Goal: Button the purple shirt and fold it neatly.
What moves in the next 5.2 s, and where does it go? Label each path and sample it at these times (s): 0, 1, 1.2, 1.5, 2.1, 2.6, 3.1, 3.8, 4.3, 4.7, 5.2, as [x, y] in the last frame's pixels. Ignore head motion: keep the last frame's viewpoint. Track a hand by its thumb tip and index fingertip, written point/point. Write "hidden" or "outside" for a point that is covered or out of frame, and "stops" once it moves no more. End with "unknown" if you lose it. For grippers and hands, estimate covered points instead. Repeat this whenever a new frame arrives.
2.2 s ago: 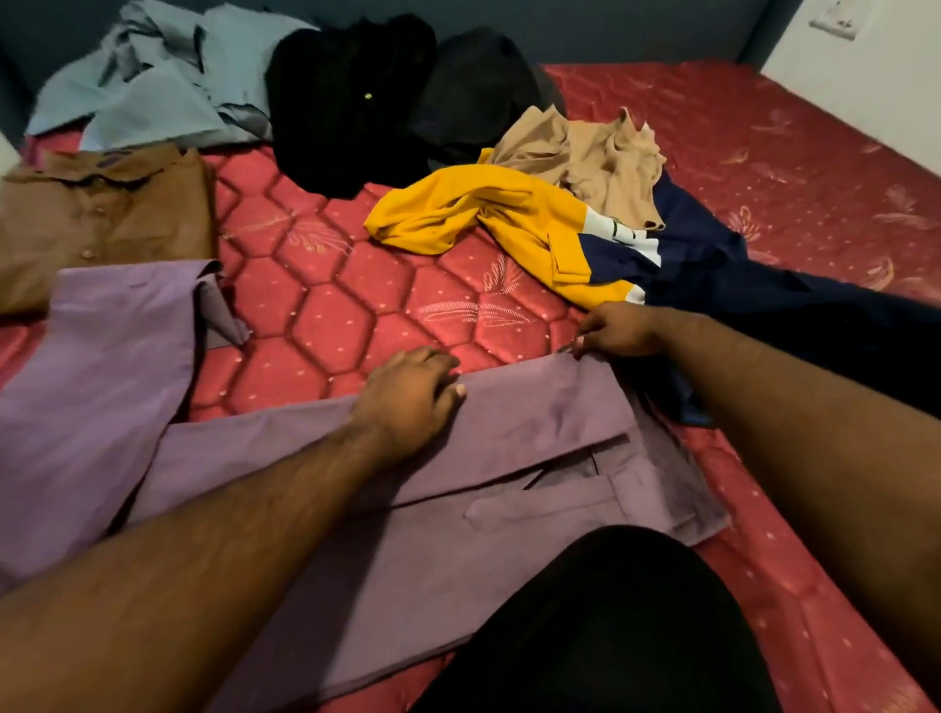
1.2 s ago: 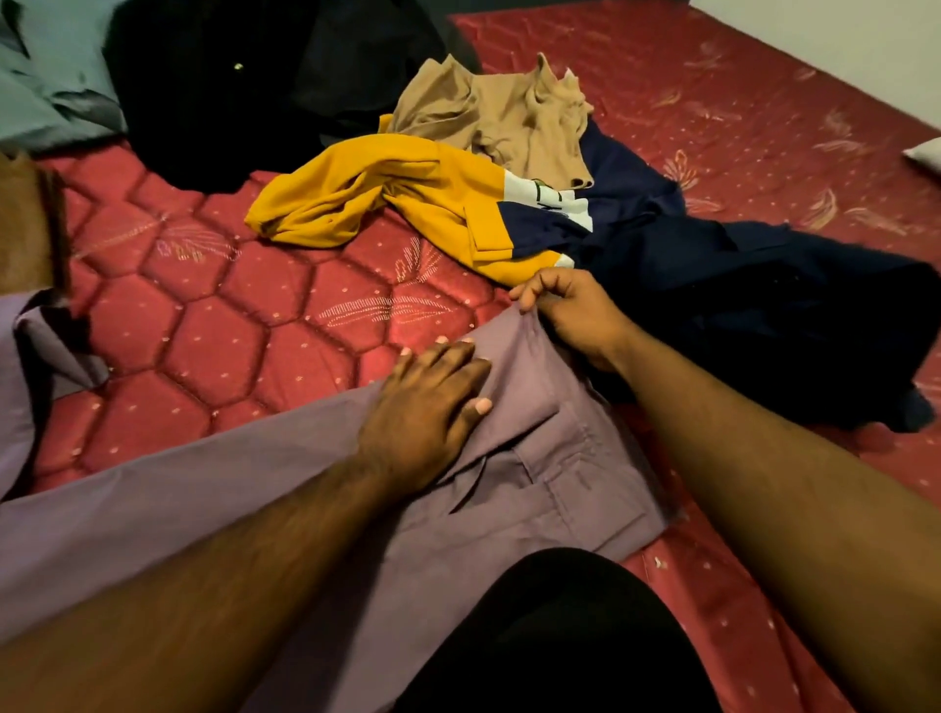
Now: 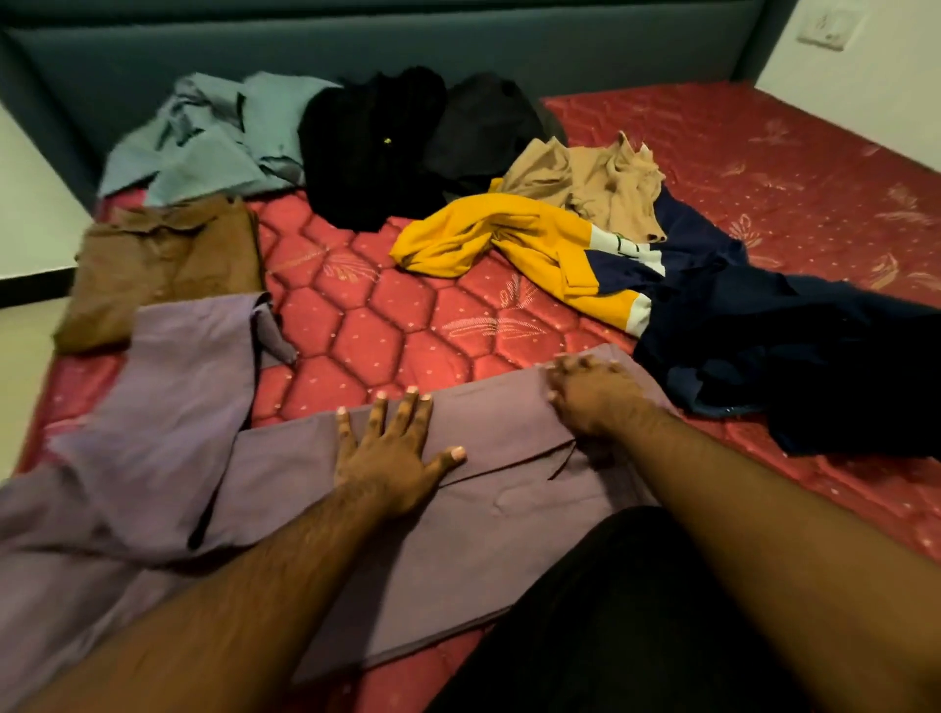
purple shirt: [316, 507] [256, 559] [148, 570] [249, 589] [369, 535] [362, 535] [371, 533] [348, 527] [293, 599] [225, 658] [398, 506]
left hand: [460, 444]/[427, 390] [112, 363]/[106, 375] outside outside [318, 421]/[324, 411] [337, 399]/[332, 416] [352, 401]/[316, 417] [103, 571]/[113, 527] [31, 708]/[96, 658] [6, 652]/[110, 679] [346, 412]/[318, 429]
right hand: [551, 402]/[550, 369] [254, 322]/[243, 315] [245, 346]/[223, 328] [220, 556]/[264, 556] [497, 402]/[489, 401] [513, 357]/[518, 364] [528, 345]/[552, 354] [223, 664]/[243, 637] outside [281, 597]/[264, 557] [547, 390]/[552, 368]

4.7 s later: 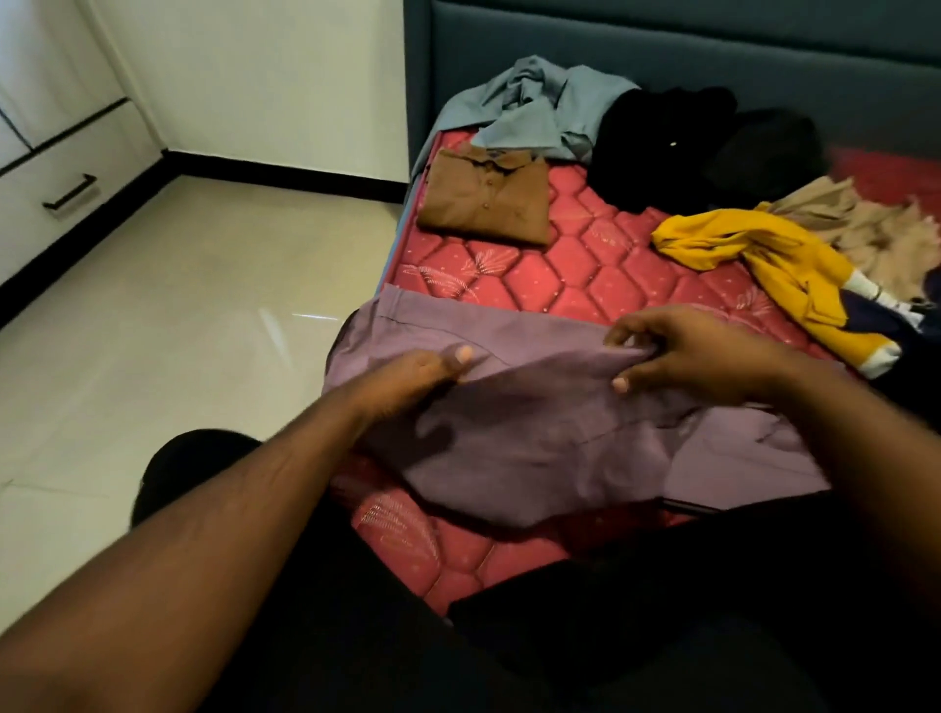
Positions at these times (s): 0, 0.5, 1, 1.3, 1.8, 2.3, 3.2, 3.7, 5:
purple shirt: [566, 412] [622, 408] [610, 427] [606, 426] [578, 413] [577, 415] [588, 407] [625, 376] [581, 375]
left hand: [482, 347]/[472, 404] [611, 325]/[587, 329] [627, 342]/[616, 341] [608, 325]/[595, 320] [585, 359]/[545, 320] [532, 338]/[499, 307] [800, 425]/[769, 371] [720, 324]/[770, 345] [750, 372]/[734, 349]
right hand: [614, 392]/[613, 364] [782, 372]/[784, 362] [800, 381]/[811, 379] [828, 378]/[842, 372] [667, 379]/[674, 341] [703, 373]/[718, 349] [814, 386]/[825, 378] [792, 328]/[773, 329] [774, 368]/[780, 350]

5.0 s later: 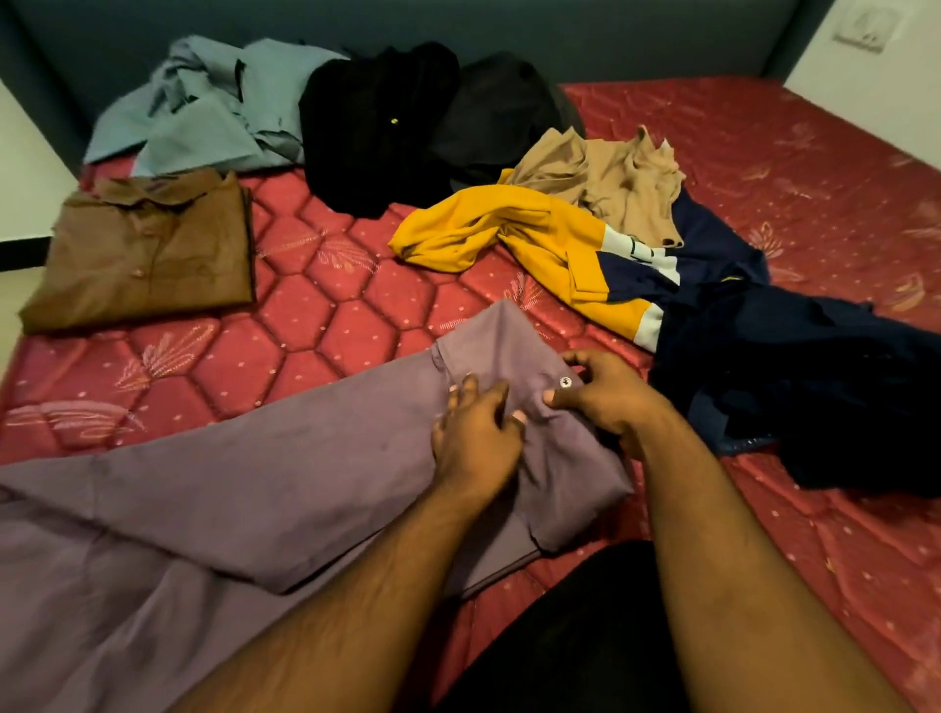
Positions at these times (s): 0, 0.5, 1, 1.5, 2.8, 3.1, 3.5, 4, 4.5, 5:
purple shirt: [316, 492] [167, 575] [104, 607] [99, 611] [165, 609] [148, 622] [136, 632] [155, 621] [78, 390] [164, 250]
left hand: [520, 406]/[503, 373] [150, 518]/[165, 523] outside outside [4, 601]/[24, 585] outside outside outside outside [86, 260]/[80, 249]
right hand: [541, 396]/[545, 366] [115, 605]/[84, 530] outside/[86, 589] outside/[20, 655] [287, 503]/[296, 524] [282, 613]/[315, 583] [317, 640]/[333, 656] [279, 522]/[323, 488] [191, 309]/[190, 288] [228, 250]/[240, 238]

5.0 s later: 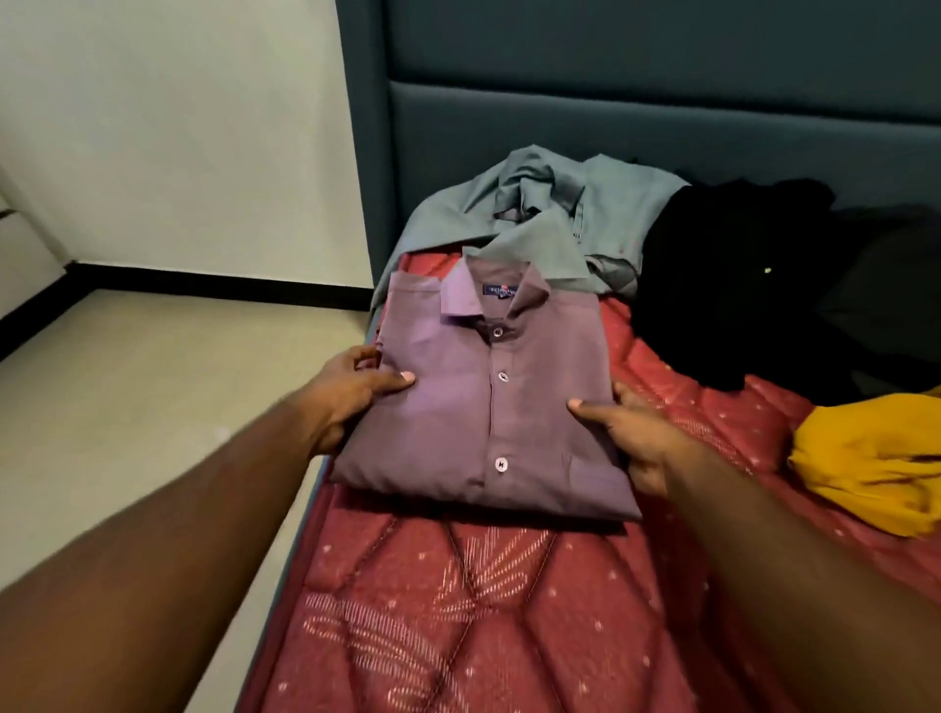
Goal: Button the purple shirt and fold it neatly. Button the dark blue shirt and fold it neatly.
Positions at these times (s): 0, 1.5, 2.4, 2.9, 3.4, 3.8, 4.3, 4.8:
purple shirt: [493, 390] [471, 366] stops
left hand: [415, 386]/[402, 363] outside outside unknown
right hand: [564, 408]/[569, 386] outside outside outside unknown

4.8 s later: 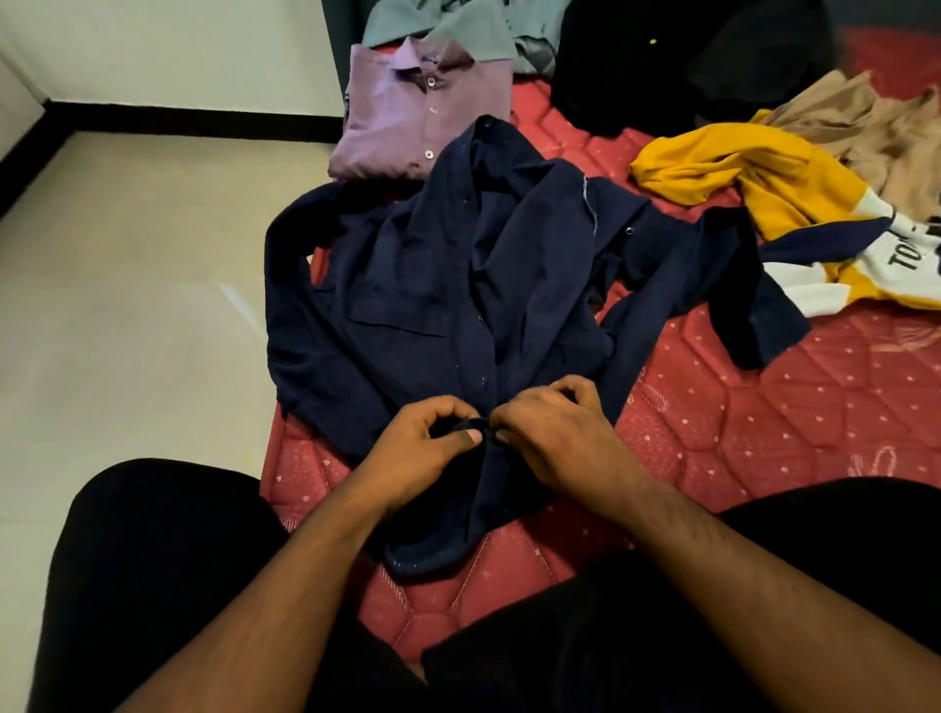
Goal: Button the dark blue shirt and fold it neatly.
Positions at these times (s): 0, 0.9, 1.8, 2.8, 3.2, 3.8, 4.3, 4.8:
dark blue shirt: [470, 316] [465, 318] [479, 314] [479, 331] stops
left hand: [477, 436]/[483, 429] [476, 453]/[488, 438] [477, 452]/[484, 438] [465, 425]/[467, 417] [483, 437]/[479, 419] [479, 424]/[485, 416] [483, 416]/[489, 412] [491, 429]/[494, 407]
right hand: [501, 433]/[496, 431] [497, 452]/[478, 454] [482, 440]/[492, 435] [506, 423]/[492, 426] [501, 430]/[496, 429] [513, 412]/[517, 411] [501, 423]/[496, 420] [503, 425]/[504, 422]

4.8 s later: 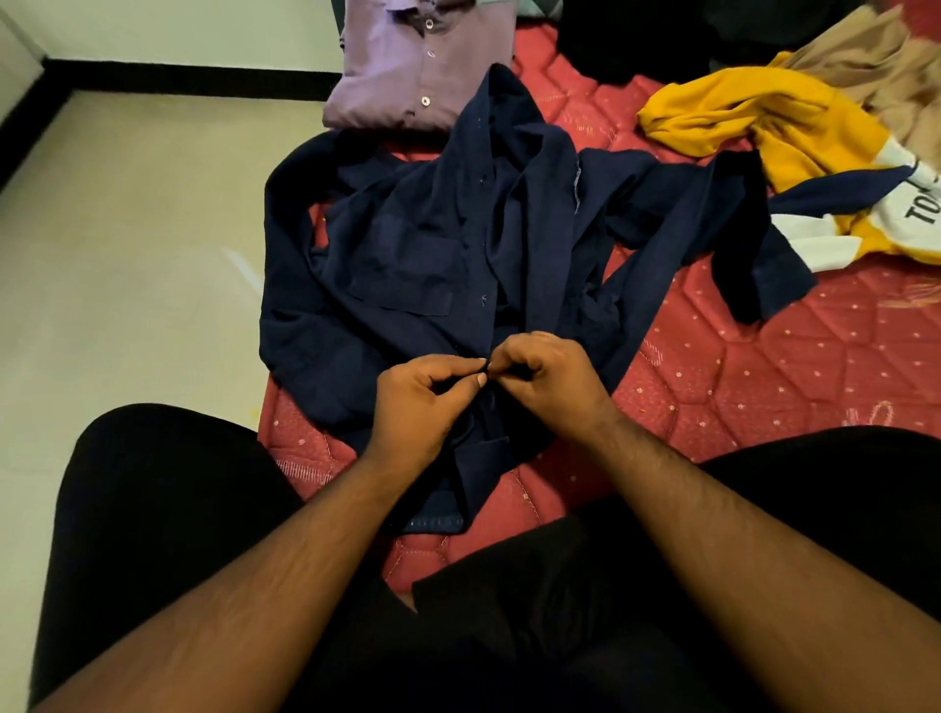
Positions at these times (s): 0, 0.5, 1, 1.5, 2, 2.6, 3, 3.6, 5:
dark blue shirt: [473, 279] [478, 285] [471, 295] [471, 289] [472, 285] [475, 290] [473, 291] [476, 289] [486, 308]
left hand: [480, 376]/[482, 355] [483, 386]/[489, 366] [441, 416]/[433, 406] [492, 357]/[473, 352] [485, 345]/[488, 347] [490, 364]/[502, 345] [491, 371]/[492, 341] [481, 354]/[492, 346] [460, 354]/[450, 339]
right hand: [492, 374]/[493, 370] [495, 376]/[499, 374] [529, 365]/[521, 357] [515, 349]/[500, 340] [504, 354]/[506, 355] [507, 354]/[507, 355] [506, 358]/[489, 322] [510, 354]/[504, 345] [598, 340]/[579, 315]

